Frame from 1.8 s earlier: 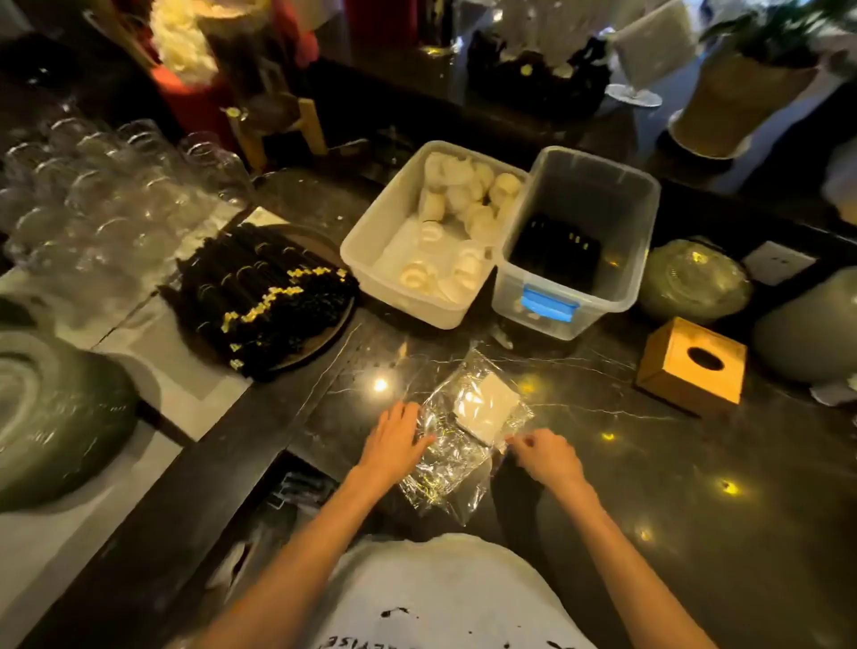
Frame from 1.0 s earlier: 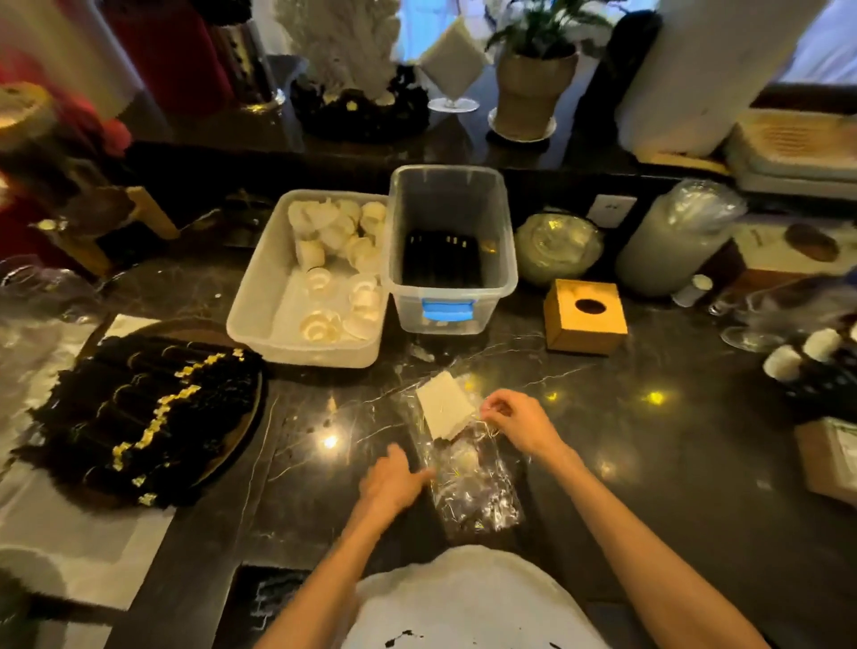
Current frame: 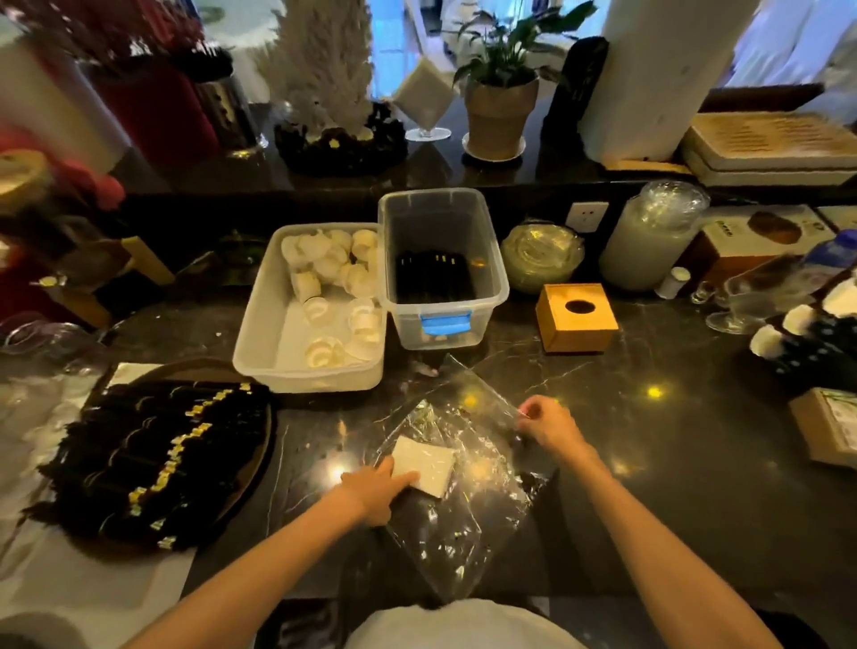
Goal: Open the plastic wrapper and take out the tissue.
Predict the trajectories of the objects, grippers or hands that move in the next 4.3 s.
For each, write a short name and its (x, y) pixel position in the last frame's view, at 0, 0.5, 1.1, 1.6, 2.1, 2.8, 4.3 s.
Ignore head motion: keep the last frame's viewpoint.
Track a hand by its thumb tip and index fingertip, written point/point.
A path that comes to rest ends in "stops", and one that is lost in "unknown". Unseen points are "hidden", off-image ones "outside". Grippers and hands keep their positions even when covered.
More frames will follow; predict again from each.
clear plastic wrapper: (459, 475) (494, 421) (554, 282) (675, 244) outside (838, 126) (807, 101)
white tissue stack: (422, 466) (449, 439) (509, 361) (729, 319) (830, 306) (826, 212) (790, 205)
left hand: (380, 508)/(415, 469) (437, 349)/(448, 352) (510, 215)/(516, 235) (644, 134)/(570, 61) outside outside outside
right hand: (520, 423)/(521, 419) (519, 370)/(515, 356) (671, 187)/(698, 186) (736, 131)/(694, 151) outside outside outside

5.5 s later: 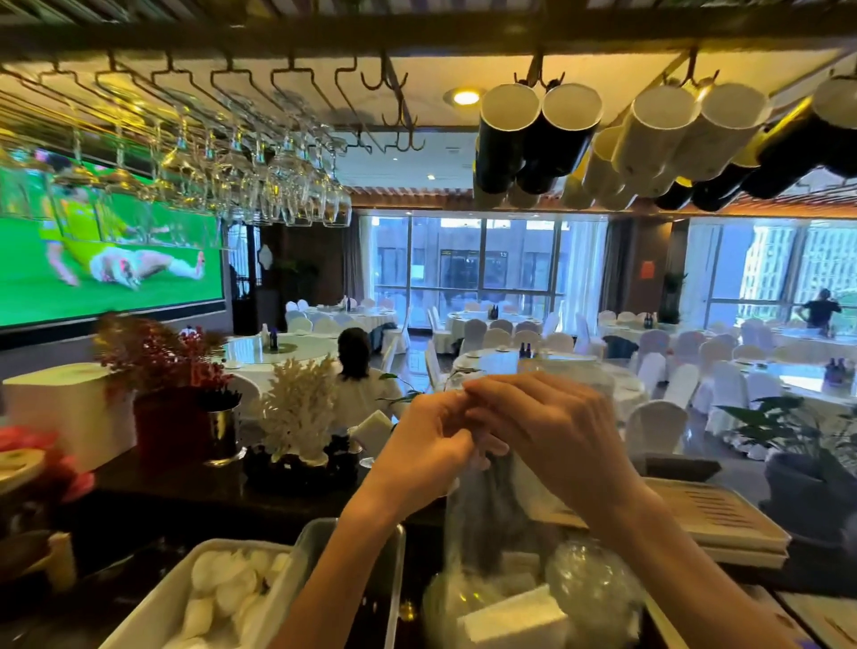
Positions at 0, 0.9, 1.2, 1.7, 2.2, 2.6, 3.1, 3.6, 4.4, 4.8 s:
clear plastic wrapper: (506, 529) (493, 518) (456, 516) (454, 523) (463, 532) (452, 555) outside outside outside outside
white tissue stack: (514, 621) (463, 633) (478, 600) outside outside outside outside outside outside outside
left hand: (464, 430)/(500, 418) (424, 414)/(423, 362) (433, 437)/(422, 393) (453, 362)/(451, 342) (517, 354)/(504, 347) (464, 367)/(456, 381) outside outside outside outside
right hand: (471, 410)/(469, 382) (549, 459)/(579, 395) (503, 455)/(539, 368) (525, 490)/(568, 396) (518, 520)/(574, 417) (538, 588)/(588, 469) outside outside outside unknown

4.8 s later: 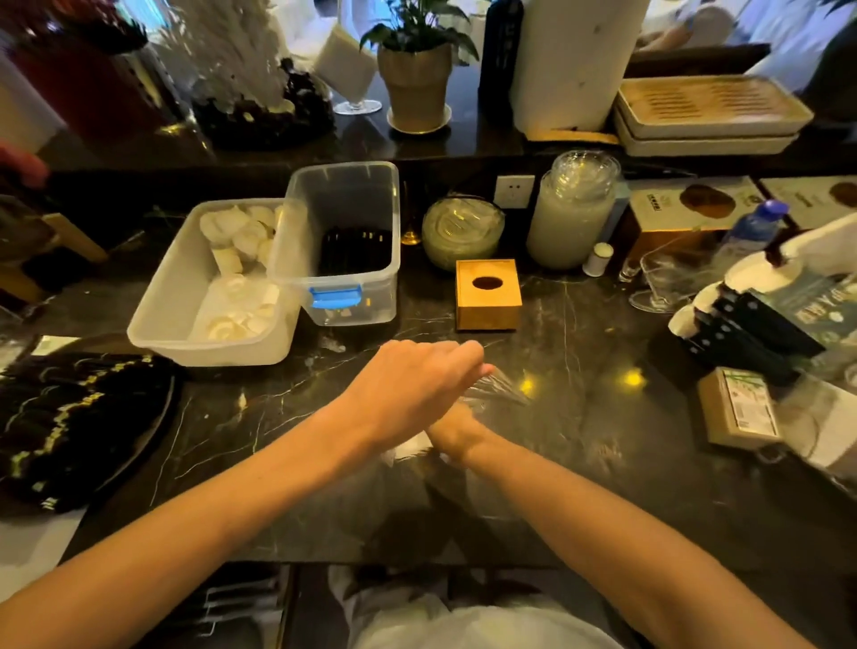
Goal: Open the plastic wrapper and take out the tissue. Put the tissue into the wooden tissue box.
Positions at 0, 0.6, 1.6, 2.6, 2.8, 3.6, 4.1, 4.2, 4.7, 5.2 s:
clear plastic wrapper: (469, 415) (448, 396) (389, 347) (370, 432) (364, 434) (357, 435) stops
white tissue stack: (413, 417) (409, 421) (588, 311) (546, 429) stops
wooden tissue box: (487, 293) (487, 293) (487, 293) (487, 293) (487, 293) (487, 290) (482, 307) (477, 329) (476, 427) (474, 428)
left hand: (495, 366)/(477, 358) (467, 357)/(446, 351) (383, 289)/(402, 263) (377, 474)/(381, 433) (382, 473)/(376, 433) (462, 276)/(457, 274) (460, 299)/(455, 289) (454, 322)/(452, 308) (445, 428)/(440, 405) (440, 432)/(440, 408)

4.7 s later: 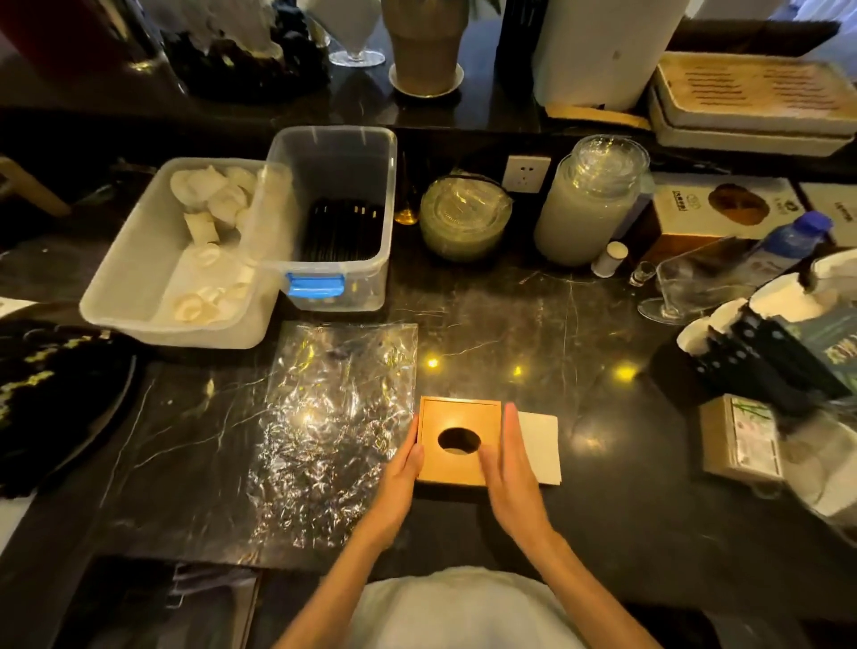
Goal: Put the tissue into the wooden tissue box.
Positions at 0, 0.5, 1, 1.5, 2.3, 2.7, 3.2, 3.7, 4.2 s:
white tissue stack: (538, 448) (538, 448) (538, 448) (537, 440) (587, 460) (586, 464) (581, 461) (594, 477) (557, 428)
left hand: (425, 444)/(422, 417) (420, 446)/(421, 420) (422, 444)/(423, 419) (565, 467)/(547, 422) (563, 471)/(569, 406) (560, 468)/(570, 429) (559, 462)/(566, 443) (579, 446)/(577, 436) (439, 401)/(431, 374)
right hand: (480, 447)/(500, 408) (463, 490)/(471, 423) (475, 358)/(473, 349) (581, 455)/(569, 458) (600, 475)/(588, 455) (593, 479)/(618, 437) (592, 479)/(599, 447) (620, 453)/(600, 441) (566, 439)/(552, 416)

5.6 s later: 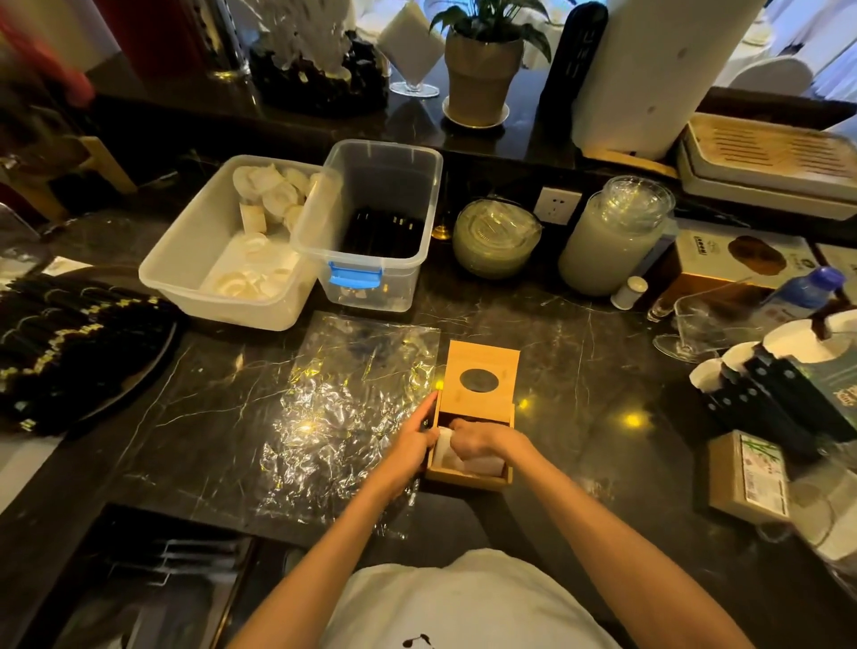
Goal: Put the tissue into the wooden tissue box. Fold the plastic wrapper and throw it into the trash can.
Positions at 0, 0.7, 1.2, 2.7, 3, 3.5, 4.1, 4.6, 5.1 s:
clear plastic wrapper: (351, 419) (351, 419) (351, 419) (351, 419) (351, 419) (351, 419) (351, 419) (350, 421) (329, 377)
white tissue stack: (466, 458) (451, 452) (467, 452) (475, 436) (487, 368) (493, 309) hidden hidden hidden
wooden tissue box: (474, 434) (472, 430) (473, 433) (474, 436) (486, 370) (492, 315) stops
left hand: (435, 432)/(437, 393) (434, 434)/(437, 392) (439, 422)/(439, 400) (463, 430)/(450, 398) (469, 367)/(462, 340) (477, 307)/(464, 288) (473, 347)/(473, 315) (278, 397)/(272, 387) (271, 336)/(271, 329)
right hand: (458, 446)/(453, 434) (444, 446)/(448, 431) (511, 403)/(504, 391) (507, 443)/(517, 418) (518, 374)/(514, 356) (521, 314)/(520, 305) (500, 358)/(520, 330) (420, 406)/(422, 413) (402, 342)/(405, 341)

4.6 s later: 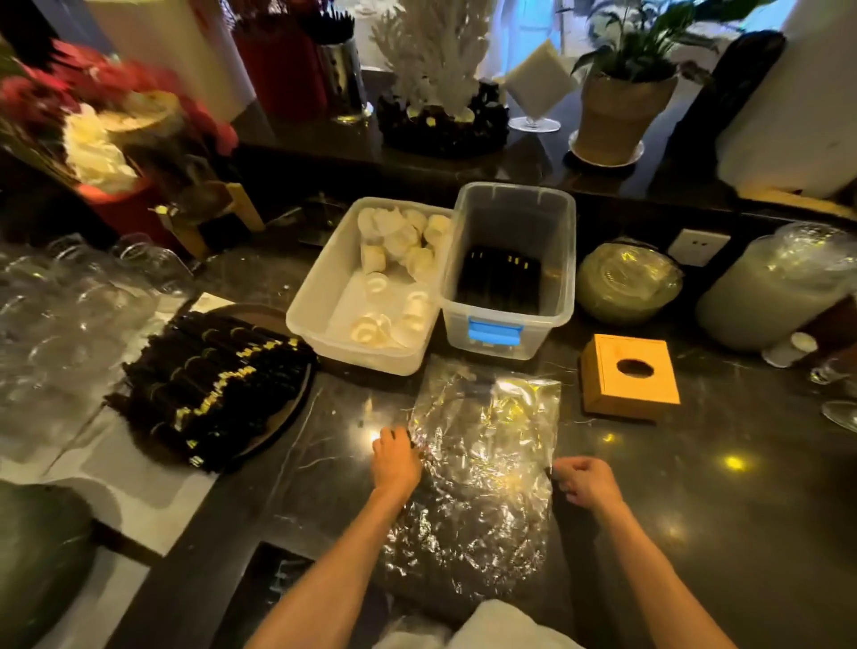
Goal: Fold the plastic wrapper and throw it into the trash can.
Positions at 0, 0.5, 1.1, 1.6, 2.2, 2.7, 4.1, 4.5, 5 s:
clear plastic wrapper: (478, 475) (479, 441) outside (668, 16) outside outside hidden hidden outside
left hand: (412, 448)/(404, 435) (423, 397)/(423, 390) outside outside outside outside unknown
right hand: (557, 469)/(557, 475) (564, 415)/(565, 413) outside outside outside outside unknown

